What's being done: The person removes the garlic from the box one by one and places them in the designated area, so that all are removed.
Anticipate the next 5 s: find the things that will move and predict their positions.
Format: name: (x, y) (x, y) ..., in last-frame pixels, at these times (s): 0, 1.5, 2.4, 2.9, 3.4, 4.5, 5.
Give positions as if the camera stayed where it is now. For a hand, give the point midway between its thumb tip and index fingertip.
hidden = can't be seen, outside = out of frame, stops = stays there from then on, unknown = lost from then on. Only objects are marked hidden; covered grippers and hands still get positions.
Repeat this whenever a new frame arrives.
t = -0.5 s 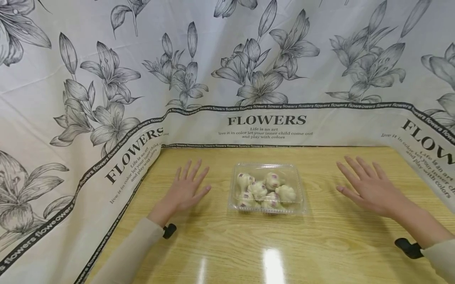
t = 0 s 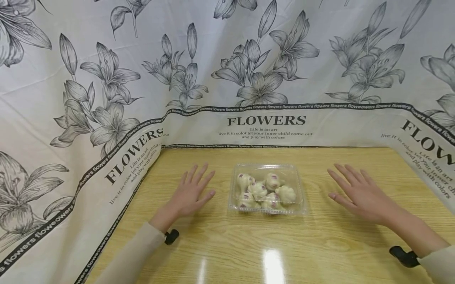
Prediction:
left hand: (222, 180) (234, 197) (235, 203) (236, 204) (236, 206) stops
right hand: (335, 181) (316, 201) (313, 206) (312, 208) (312, 209) (311, 215) (310, 215)

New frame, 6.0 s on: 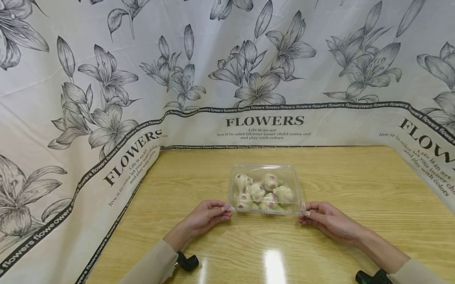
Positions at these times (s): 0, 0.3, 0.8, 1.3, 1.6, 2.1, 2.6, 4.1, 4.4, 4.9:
left hand: (235, 208) (235, 208) (235, 208) (235, 207) (235, 206) (236, 208) (236, 207) (234, 200) (233, 193) (233, 186)
right hand: (307, 213) (307, 213) (307, 213) (308, 213) (308, 213) (308, 214) (307, 214) (306, 206) (306, 200) (303, 193)

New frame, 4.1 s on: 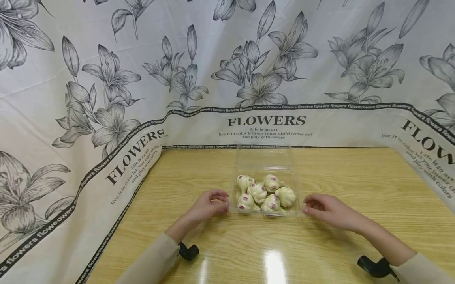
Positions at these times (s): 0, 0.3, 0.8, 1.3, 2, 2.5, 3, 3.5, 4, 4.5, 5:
left hand: (235, 200) (235, 193) (234, 186) (237, 183) stops
right hand: (308, 206) (308, 200) (305, 193) (302, 189) (293, 192) (287, 191) (281, 189) (288, 193) (287, 195) (286, 194) (286, 190)

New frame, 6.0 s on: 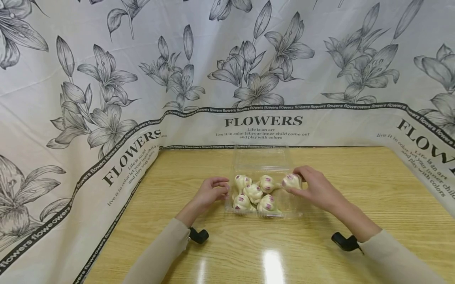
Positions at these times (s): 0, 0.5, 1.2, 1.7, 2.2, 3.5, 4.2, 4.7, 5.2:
white garlic bulb with purple marks: (291, 183) (299, 183) (303, 183) (304, 183) (307, 182) (312, 169) (308, 162) stops
right hand: (295, 182) (302, 183) (307, 182) (308, 181) (311, 181) (317, 166) (314, 161) (315, 159) (322, 161)

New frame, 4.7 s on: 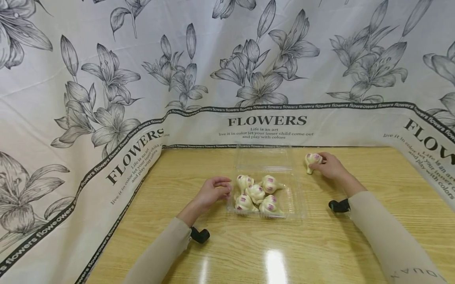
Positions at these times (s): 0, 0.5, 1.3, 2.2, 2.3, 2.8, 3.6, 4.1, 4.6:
right hand: (319, 159) (326, 162) (323, 168) (303, 182) (301, 184) (290, 192) (277, 204) stops

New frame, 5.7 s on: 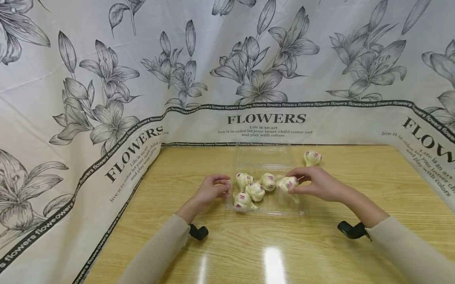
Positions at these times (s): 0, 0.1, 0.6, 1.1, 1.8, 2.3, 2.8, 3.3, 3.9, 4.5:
white garlic bulb with purple marks: (287, 185) (289, 184) (303, 178) (311, 176) (320, 174) (326, 172) (334, 168) (339, 165) (341, 162) (338, 160)
right hand: (293, 184) (295, 183) (309, 177) (317, 175) (325, 171) (331, 168) (338, 165) (345, 161) (347, 158) (345, 156)

